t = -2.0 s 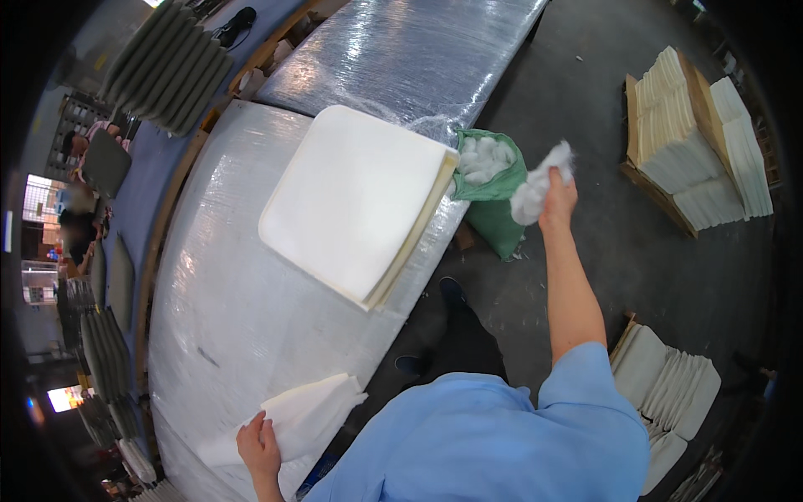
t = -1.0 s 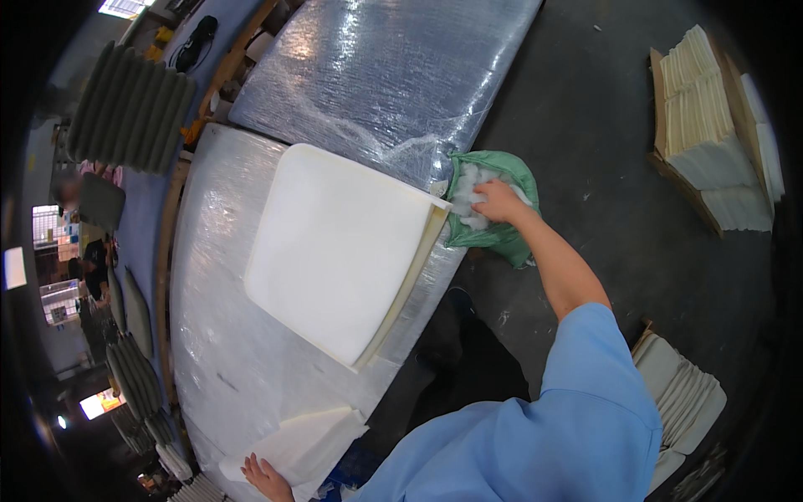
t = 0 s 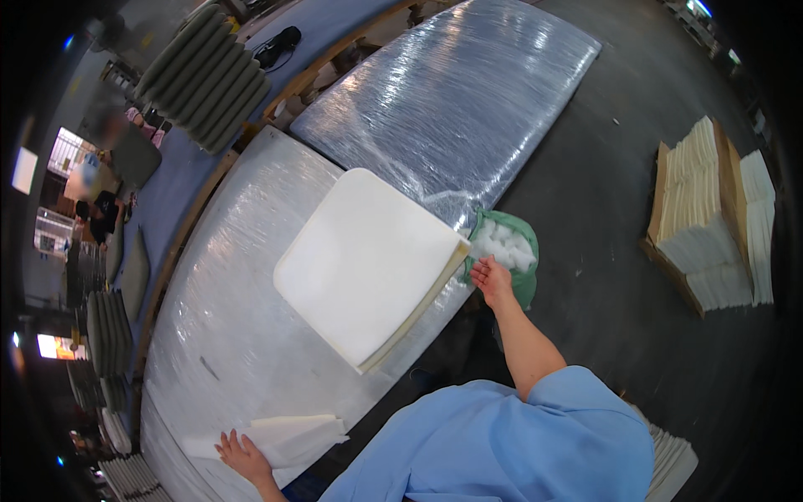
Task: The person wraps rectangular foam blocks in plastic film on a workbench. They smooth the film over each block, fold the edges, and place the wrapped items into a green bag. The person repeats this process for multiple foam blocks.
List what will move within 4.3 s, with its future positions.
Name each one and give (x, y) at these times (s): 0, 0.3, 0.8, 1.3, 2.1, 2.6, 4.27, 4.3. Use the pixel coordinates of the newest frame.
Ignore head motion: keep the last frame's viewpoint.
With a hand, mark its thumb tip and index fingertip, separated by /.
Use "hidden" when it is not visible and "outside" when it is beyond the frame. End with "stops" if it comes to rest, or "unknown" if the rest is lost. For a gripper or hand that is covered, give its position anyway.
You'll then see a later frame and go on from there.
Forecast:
white fabric-wrapped foam cushion: (281, 443) (277, 440) (277, 424) (287, 440) (286, 441) (279, 429) hidden hidden
left hand: (244, 439)/(232, 434) (243, 451)/(227, 445) (237, 421)/(224, 419) (233, 424)/(219, 419) (232, 435)/(223, 429) (232, 423)/(226, 419) (238, 406)/(231, 405) (238, 406)/(232, 405)
right hand: (490, 252)/(478, 258) (503, 199)/(498, 206) (480, 186)/(485, 203) (559, 240)/(553, 243) (486, 310)/(467, 328) (466, 306)/(445, 302) (457, 303)/(442, 306) (457, 302)/(442, 306)

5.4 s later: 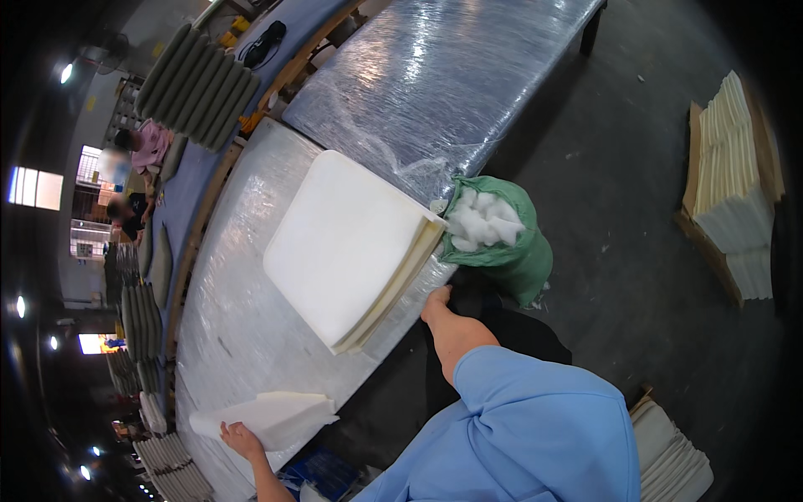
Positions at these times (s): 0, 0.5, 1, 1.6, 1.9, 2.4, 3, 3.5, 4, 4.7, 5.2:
left hand: (235, 421)/(236, 419) (235, 420)/(237, 420) (238, 419)/(240, 421) (242, 405)/(236, 401) (240, 399)/(234, 395) (236, 405)/(234, 405) (232, 413)/(232, 415) (229, 403)/(229, 406) (235, 408)/(232, 408) (236, 408)/(230, 406) (239, 414)/(240, 414)

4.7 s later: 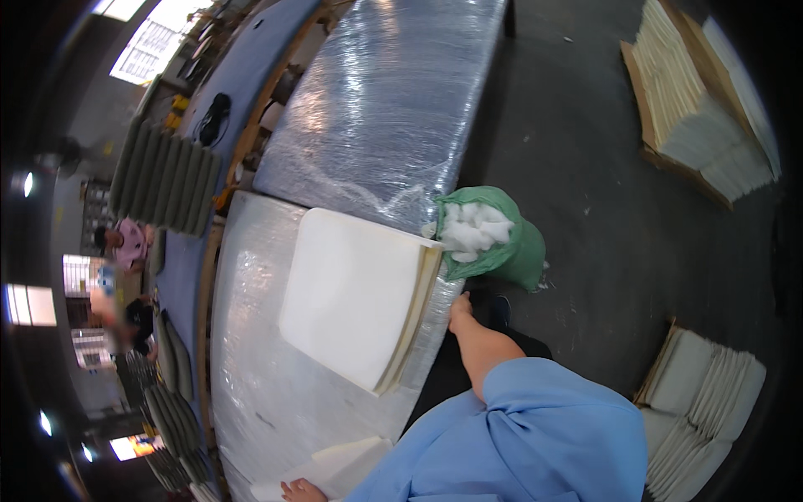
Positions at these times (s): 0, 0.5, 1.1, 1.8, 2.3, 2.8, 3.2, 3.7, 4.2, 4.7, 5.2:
white fabric-wrapped foam cushion: (335, 469) (334, 476) (312, 496) outside (317, 499) outside outside (325, 496) (333, 490) (338, 494) (321, 447)
left hand: (302, 475)/(295, 475) (306, 479)/(307, 479) (309, 490)/(310, 484) outside outside/(277, 495) outside outside/(285, 495) (293, 496)/(294, 485) (290, 495)/(291, 484) (289, 497)/(285, 485) (260, 410)/(262, 407)
right hand: (466, 288)/(457, 300) (512, 295)/(522, 298) (402, 398)/(404, 391) (297, 487)/(308, 483) (314, 481)/(325, 480) outside/(318, 500) (298, 501)/(316, 497) (341, 439)/(352, 435) (416, 468)/(423, 462) (563, 465)/(564, 467) (535, 449)/(535, 452)

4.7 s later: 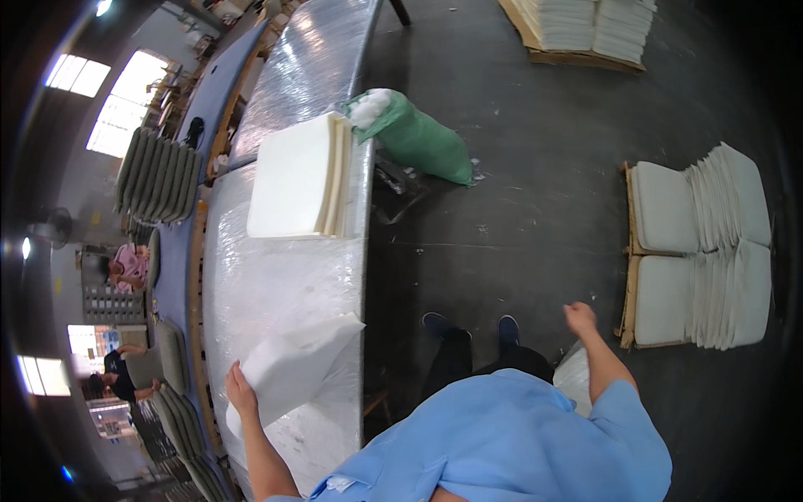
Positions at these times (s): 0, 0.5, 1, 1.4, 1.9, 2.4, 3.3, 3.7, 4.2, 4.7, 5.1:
white fabric-wrapped foam cushion: (294, 373) (281, 333) (262, 343) (254, 365) (261, 382) (244, 385) (247, 396) (244, 391) (242, 402) (233, 392) (241, 386)
left hand: (234, 364)/(235, 359) (222, 286)/(227, 297) (220, 312)/(230, 320) (245, 363)/(242, 356) (275, 340)/(259, 326) (232, 386)/(219, 373) (271, 431)/(245, 417) (253, 424)/(248, 417) (236, 425)/(223, 423) (259, 401)/(232, 397) (255, 401)/(233, 394)
right hand: (564, 305)/(569, 313) (513, 283)/(517, 291) (386, 245)/(390, 249) (299, 340)/(285, 327) (344, 346)/(302, 328) (296, 341)/(278, 334) (248, 360)/(224, 372) (249, 407)/(242, 402) (240, 399)/(241, 391) (214, 382)/(212, 372) (233, 368)/(229, 361)

